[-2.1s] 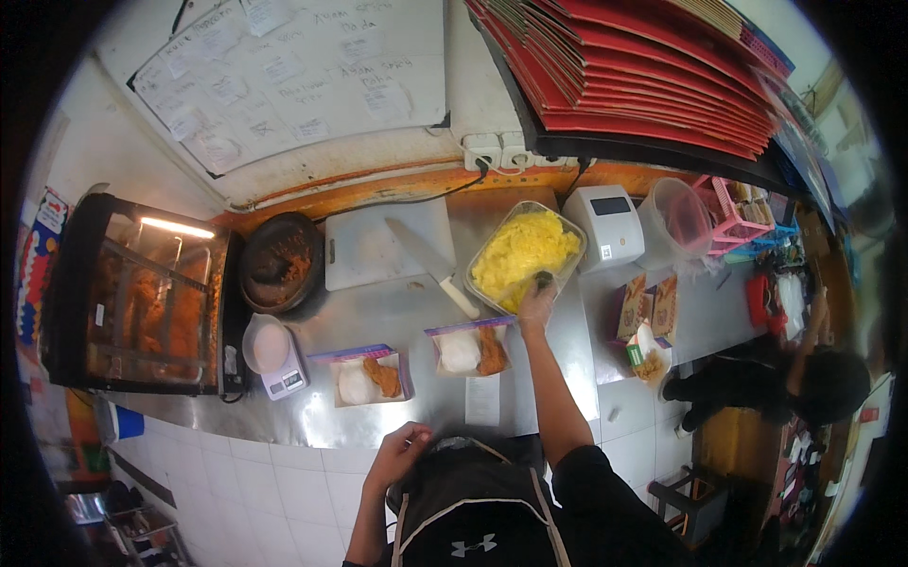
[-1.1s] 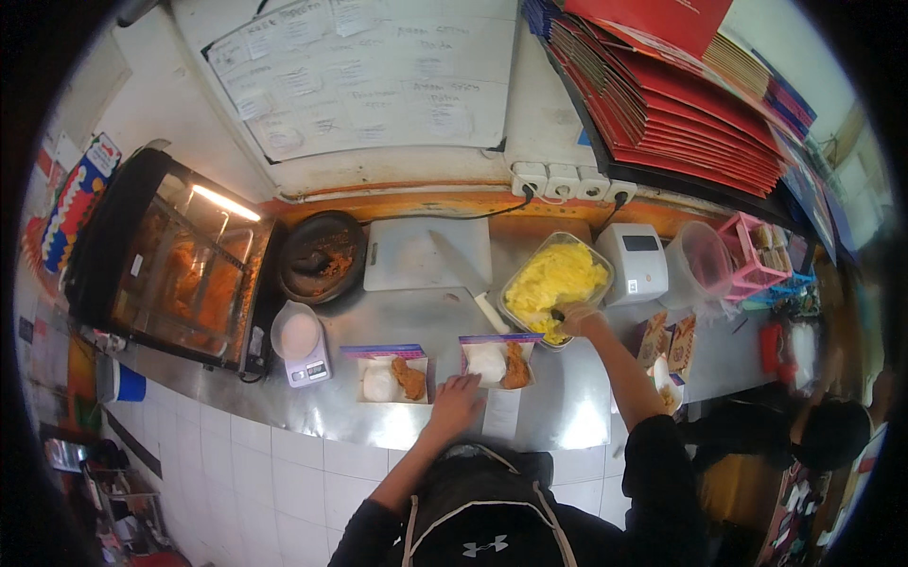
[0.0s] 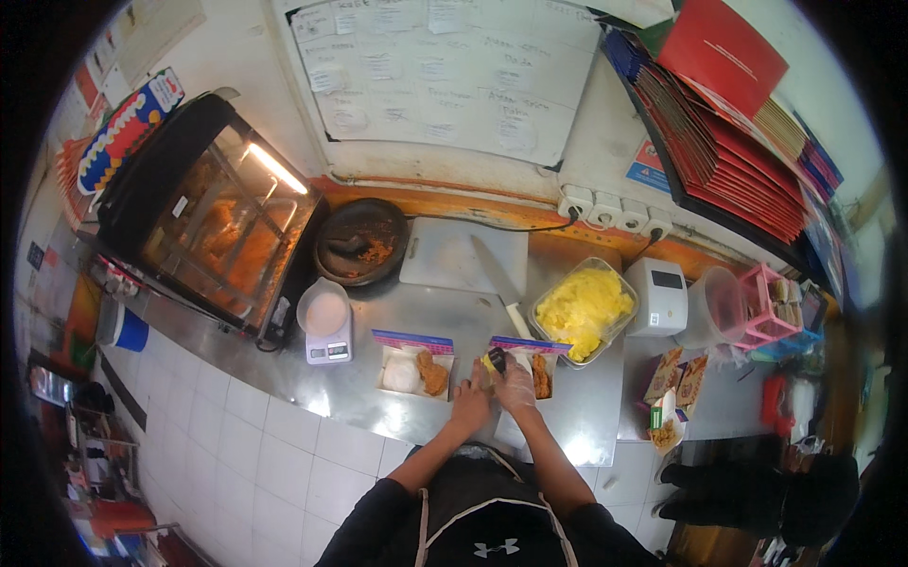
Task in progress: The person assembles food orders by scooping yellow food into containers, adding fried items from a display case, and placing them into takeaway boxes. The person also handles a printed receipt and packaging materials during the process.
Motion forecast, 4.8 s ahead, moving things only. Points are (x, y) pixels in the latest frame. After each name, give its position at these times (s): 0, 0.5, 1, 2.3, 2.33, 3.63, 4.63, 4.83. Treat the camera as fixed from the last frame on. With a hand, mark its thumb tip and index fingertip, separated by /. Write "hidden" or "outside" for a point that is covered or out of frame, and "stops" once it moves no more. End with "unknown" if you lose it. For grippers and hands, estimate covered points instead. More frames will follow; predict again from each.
black serving scoop: (497, 359) (547, 379) (581, 337) (576, 348) (574, 350) (482, 393) (404, 364) (411, 359)
purple takeaway box with rice and chicken: (414, 367) (414, 367) (414, 367) (414, 367) (414, 367) (423, 367) (432, 361) (432, 363)
left hand: (486, 402)/(494, 385) (487, 400)/(497, 383) (490, 397)/(500, 377) (487, 403)/(500, 383) (487, 403)/(500, 384) (393, 391)/(394, 378) (405, 403)/(412, 387) (405, 403)/(412, 384)
right hand: (495, 373)/(509, 356) (544, 391)/(551, 376) (578, 342)/(591, 336) (583, 354)/(580, 333) (582, 352)/(579, 330) (482, 392)/(482, 401) (408, 378)/(415, 350) (410, 380)/(418, 353)

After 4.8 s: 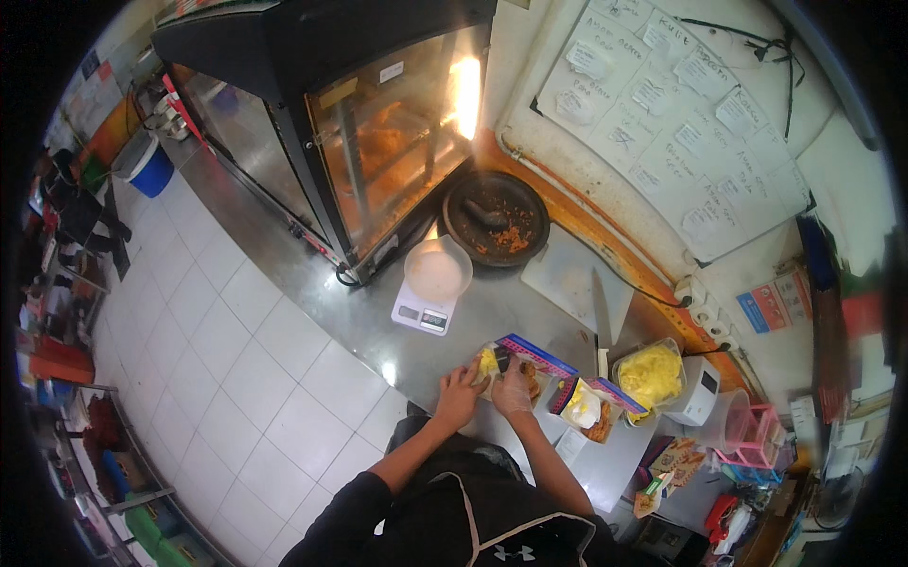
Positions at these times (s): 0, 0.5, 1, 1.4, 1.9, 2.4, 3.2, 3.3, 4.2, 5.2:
black serving scoop: (501, 359) (521, 378) (629, 402) (613, 397) (646, 408) (664, 402) (490, 356) (493, 358) (635, 414) (636, 412)
purple takeaway box with rice and chicken: (521, 371) (512, 370) (503, 368) (499, 369) (505, 369) (509, 371) (514, 366) (515, 365) (501, 370) (501, 370)
left hand: (473, 397)/(487, 381) (466, 393)/(480, 380) (462, 397)/(469, 378) (465, 398)/(466, 379) (465, 400)/(468, 384) (477, 399)/(478, 381) (481, 402)/(482, 384) (480, 402)/(481, 384) (455, 362)/(455, 352) (418, 378)/(431, 347)
right hand: (493, 379)/(508, 355) (514, 392)/(529, 373) (632, 411)/(636, 406) (614, 409)/(615, 398) (656, 408)/(651, 420) (674, 410)/(663, 416) (491, 375)/(502, 359) (491, 371)/(503, 354) (642, 433)/(640, 431) (577, 464)/(575, 465)

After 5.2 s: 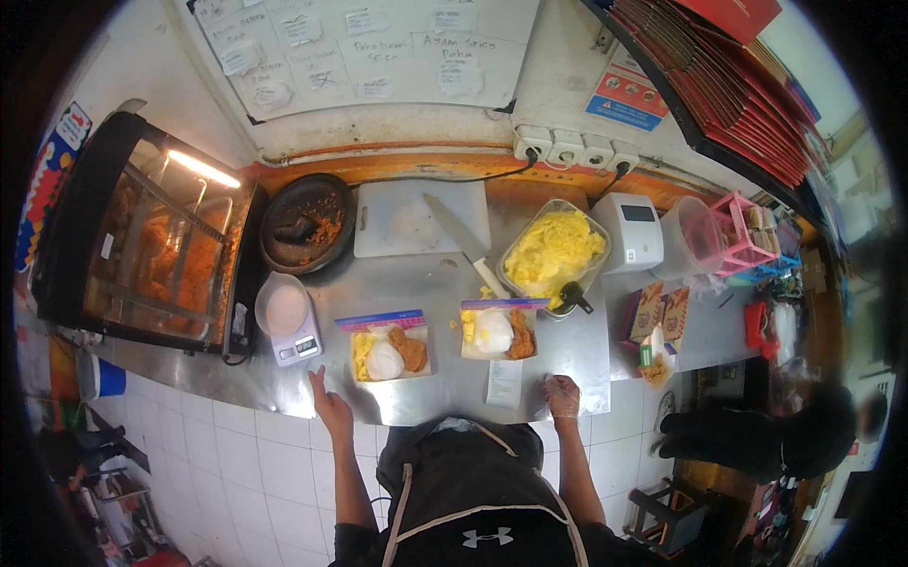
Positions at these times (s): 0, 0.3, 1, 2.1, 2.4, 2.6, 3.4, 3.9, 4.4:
left hand: (331, 399)/(321, 368) (337, 387)/(330, 365) (348, 375)/(348, 366) (353, 376)/(354, 369) stops
right hand: (548, 379)/(549, 380) (532, 383)/(536, 383) (519, 385)/(521, 387) stops

